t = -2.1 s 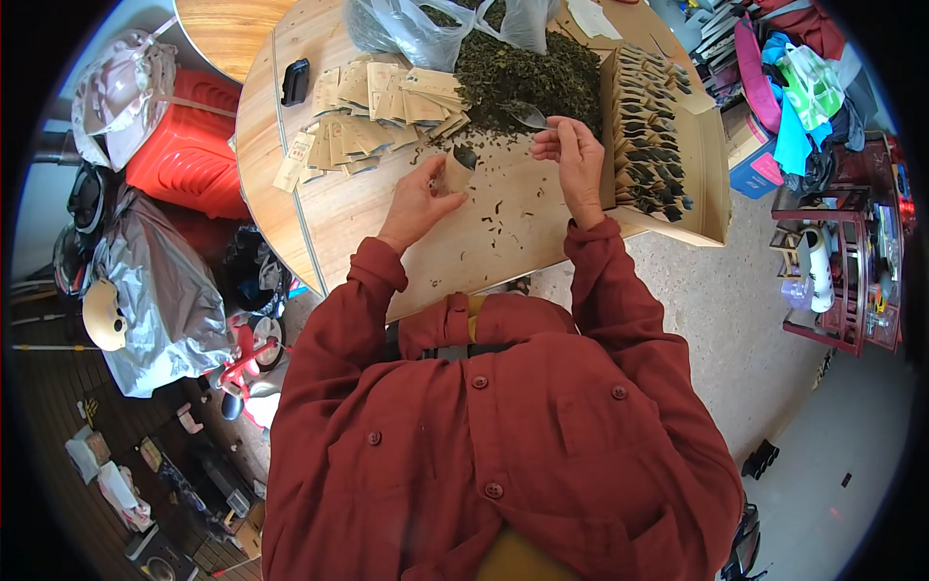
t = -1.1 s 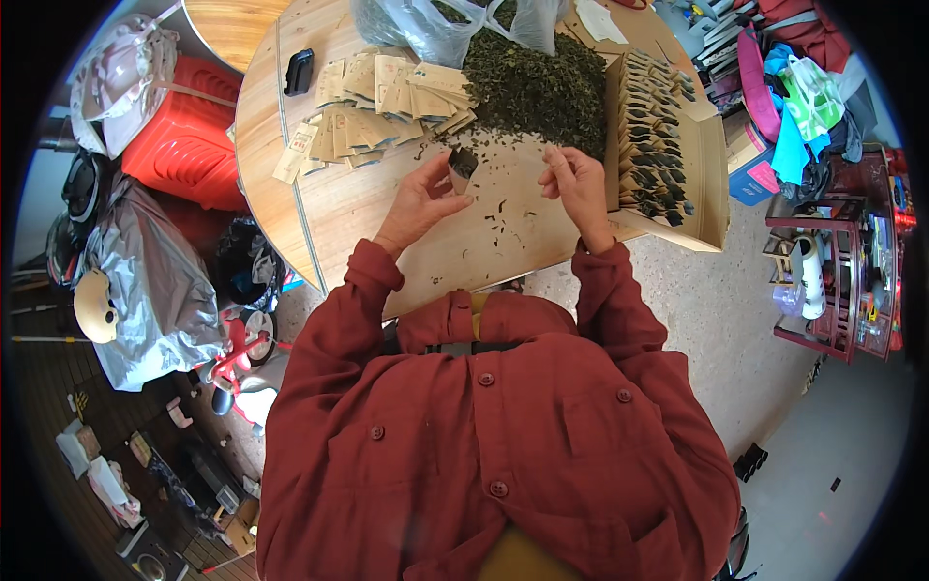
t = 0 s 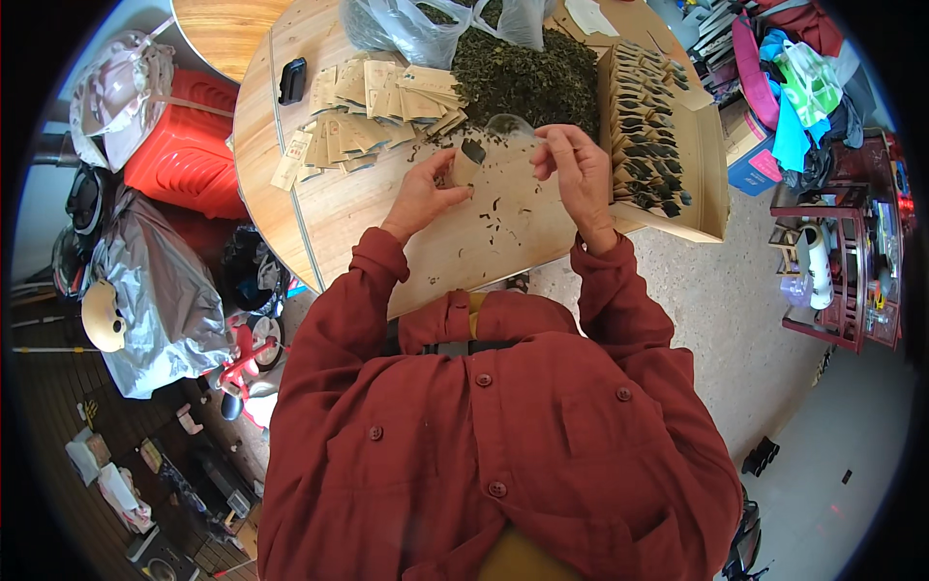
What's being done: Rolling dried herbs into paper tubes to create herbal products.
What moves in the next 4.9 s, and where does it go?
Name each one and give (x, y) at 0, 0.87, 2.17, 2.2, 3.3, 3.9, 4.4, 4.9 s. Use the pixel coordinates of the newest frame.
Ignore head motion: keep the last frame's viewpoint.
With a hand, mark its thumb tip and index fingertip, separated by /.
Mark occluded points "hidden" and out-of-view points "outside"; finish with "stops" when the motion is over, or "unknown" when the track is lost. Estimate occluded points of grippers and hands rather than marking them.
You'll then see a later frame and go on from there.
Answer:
small kraft paper pouch: (467, 161) (460, 169) (531, 204) (536, 208) (699, 116) (665, 103) stops
left hand: (468, 193)/(464, 156) (467, 200)/(464, 157) (507, 235)/(548, 208) (511, 237)/(555, 213) (569, 276)/(579, 263) stops
right hand: (555, 133)/(538, 134) (534, 148)/(524, 143) (566, 199)/(549, 182) (570, 205)/(554, 187) (708, 119)/(706, 119) (676, 103)/(674, 102) stops

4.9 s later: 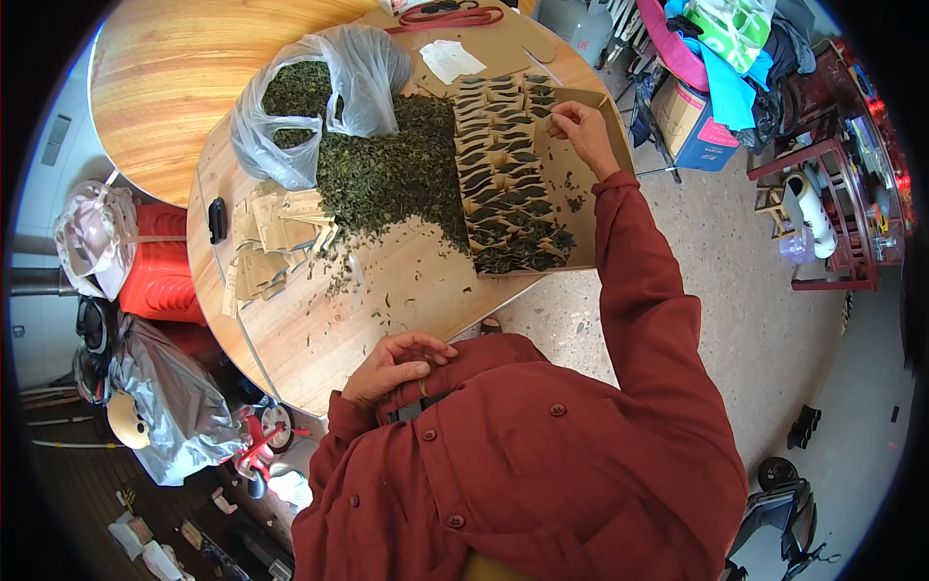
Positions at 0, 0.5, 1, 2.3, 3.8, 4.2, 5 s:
small kraft paper pouch: (231, 289) (231, 289) (231, 289) (238, 277) (349, 322) (355, 333) (398, 335)
left hand: (430, 368)/(443, 350) (430, 369)/(444, 351) (428, 375)/(442, 360) (248, 295)/(245, 288) (372, 341)/(357, 297) (379, 342)/(362, 305) (391, 349)/(378, 319)
right hand: (554, 116)/(552, 115) (558, 121)/(556, 116) (612, 104)/(608, 98) (362, 349)/(357, 340) (389, 298)/(381, 295) (378, 319)/(368, 304) (401, 329)/(387, 321)

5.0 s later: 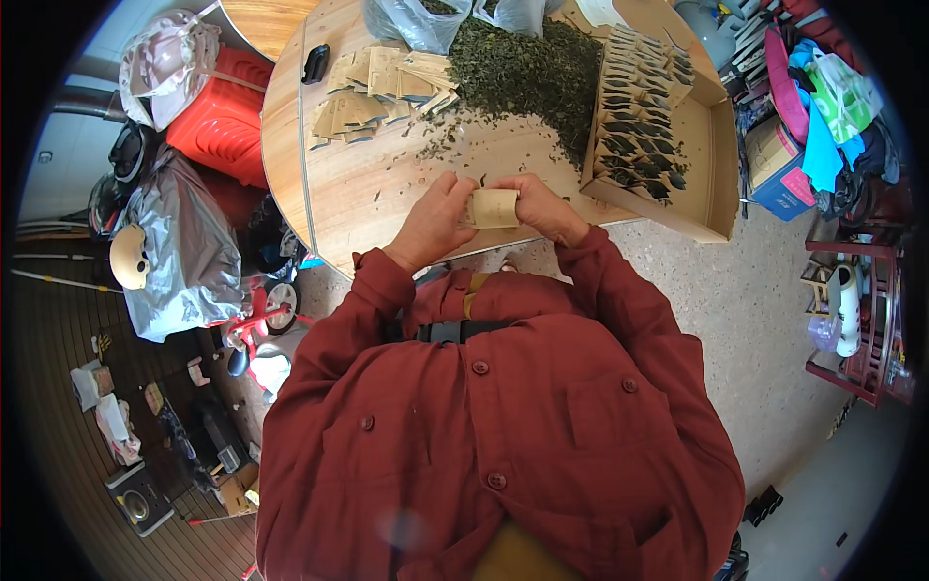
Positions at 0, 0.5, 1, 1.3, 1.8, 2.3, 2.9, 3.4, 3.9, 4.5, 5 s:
small kraft paper pouch: (493, 208) (487, 215) (466, 202) (454, 191) (422, 172) (385, 175) (351, 168) (358, 161) (398, 158) (446, 144) (455, 146)
clear plastic scoop: hidden hidden hidden hidden hidden hidden (468, 130) (490, 126) (513, 109) (485, 119) (474, 136)
left hand: (471, 228)/(473, 189) (469, 238)/(471, 197) (457, 230)/(457, 192) (452, 221)/(452, 184) (440, 210)/(432, 170) (407, 204)/(390, 170) (379, 194)/(359, 164) (383, 189)/(364, 159) (413, 191)/(399, 156) (453, 178)/(444, 142) (460, 178)/(452, 145)
right hand: (490, 210)/(476, 199) (494, 217)/(475, 213) (476, 204)/(462, 206) (467, 197)/(457, 195) (443, 176)/(443, 172) (465, 180)/(465, 175) (482, 128)/(478, 129) (522, 125)/(510, 130) (532, 109)/(526, 113) (529, 127)/(514, 131) (501, 137)/(492, 139)

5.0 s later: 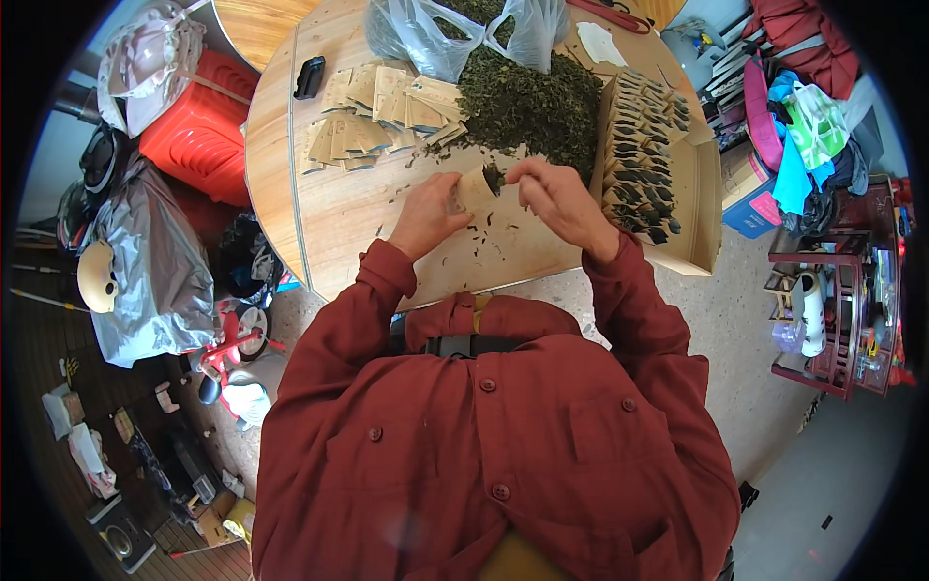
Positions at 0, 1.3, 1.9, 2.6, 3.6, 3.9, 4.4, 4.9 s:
small kraft paper pouch: (478, 187) (372, 168) (360, 185) (440, 175) (452, 185) (446, 187) (432, 187) (459, 171)
clear plastic scoop: (495, 177) hidden (499, 159) (511, 127) (518, 171) (522, 166) (509, 138) (495, 144)
left hand: (468, 215)/(461, 180) (400, 198)/(386, 163) (385, 212)/(370, 177) (443, 205)/(436, 169) (461, 213)/(456, 171) (453, 219)/(448, 177) (440, 217)/(434, 181) (459, 202)/(455, 163)
right hand: (524, 182)/(512, 182) (448, 240)/(440, 257) (530, 151)/(516, 159) (545, 138)/(532, 138) (537, 173)/(534, 177) (524, 171)/(519, 185) (527, 132)/(522, 135) (540, 152)/(525, 154)

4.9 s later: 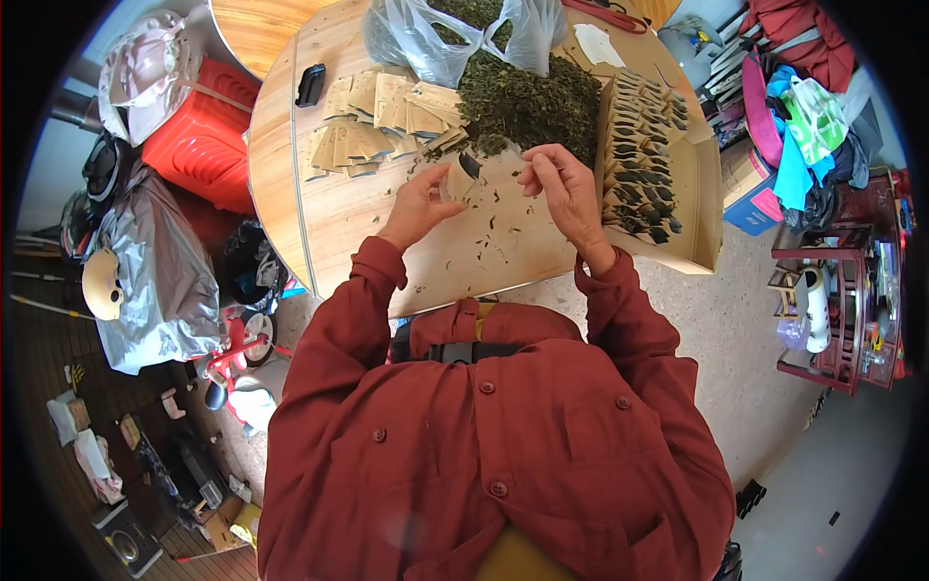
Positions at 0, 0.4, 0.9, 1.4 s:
clear plastic scoop: (496, 148) (488, 167) (476, 174) hidden
right hand: (540, 155)/(526, 158) (507, 182)/(504, 175) (496, 185)/(488, 175) (499, 184)/(493, 175)

